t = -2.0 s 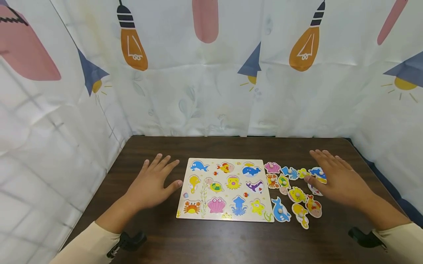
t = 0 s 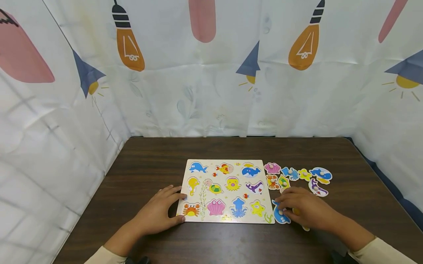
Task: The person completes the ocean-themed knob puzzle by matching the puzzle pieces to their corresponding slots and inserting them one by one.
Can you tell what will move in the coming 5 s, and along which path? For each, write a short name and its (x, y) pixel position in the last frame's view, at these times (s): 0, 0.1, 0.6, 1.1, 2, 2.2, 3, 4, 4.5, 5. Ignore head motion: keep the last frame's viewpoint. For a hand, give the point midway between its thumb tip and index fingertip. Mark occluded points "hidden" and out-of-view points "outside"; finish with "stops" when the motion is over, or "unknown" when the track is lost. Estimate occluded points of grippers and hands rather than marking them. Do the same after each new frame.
light blue dolphin puzzle piece: (280, 213) (280, 213) (280, 212) (277, 206) (260, 186) (257, 182) (242, 172) (226, 168) (220, 167) (214, 166)
right hand: (276, 215) (275, 217) (275, 219) (275, 210) (257, 192) (253, 189) (236, 178) (222, 173) (215, 171) (208, 170)

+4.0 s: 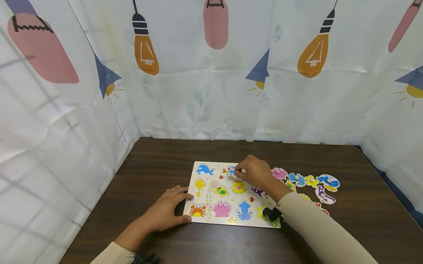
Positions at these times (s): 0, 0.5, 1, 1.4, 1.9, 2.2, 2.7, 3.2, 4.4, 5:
light blue dolphin puzzle piece: (233, 171) (227, 170) (221, 169) (216, 169) (210, 168) (206, 168) stops
right hand: (229, 175) (222, 173) (215, 172) (210, 171) (204, 171) (201, 171) (198, 169) (195, 170) (208, 173) (223, 176)

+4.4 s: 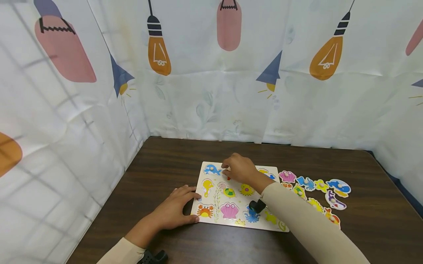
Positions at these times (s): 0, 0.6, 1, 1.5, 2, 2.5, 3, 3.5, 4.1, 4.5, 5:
right hand: (216, 173) (231, 177) (241, 179) (255, 182) (267, 185) (280, 188) (294, 194) (307, 201) (322, 214) (326, 220) (327, 221)

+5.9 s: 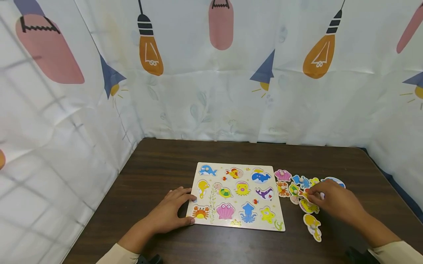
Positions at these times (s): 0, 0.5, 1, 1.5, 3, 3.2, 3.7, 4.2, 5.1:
orange and yellow fish puzzle piece: (309, 196) (296, 190) (283, 184) (274, 179) (248, 173) (243, 172) (237, 172) (234, 173) (233, 173)
right hand: (304, 200) (292, 194) (280, 188) (269, 184) (241, 174) (238, 174) (231, 175) (228, 175) (225, 176)

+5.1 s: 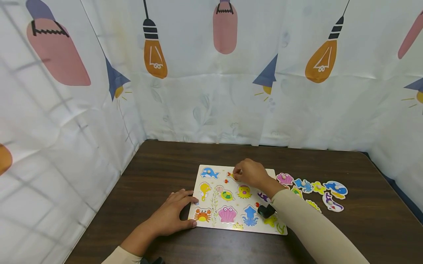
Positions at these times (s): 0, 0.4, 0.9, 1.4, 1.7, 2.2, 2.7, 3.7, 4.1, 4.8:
right hand: (227, 179) (230, 179) (245, 180) (264, 181) (271, 182) (288, 183) (304, 184) (330, 190) (334, 191) (336, 193)

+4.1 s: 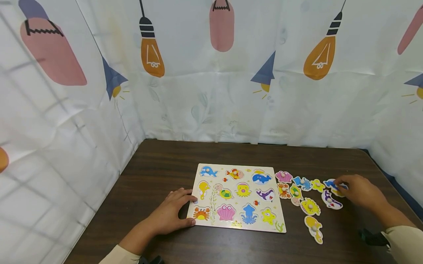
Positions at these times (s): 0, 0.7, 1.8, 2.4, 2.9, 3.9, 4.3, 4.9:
dark blue whale puzzle piece with yellow spout: (336, 186) (335, 189) (320, 181) (304, 181) (295, 180) (277, 178) (270, 179) (264, 178)
right hand: (333, 189) (335, 191) (317, 185) (301, 185) (293, 185) (273, 182) (265, 182) (259, 181)

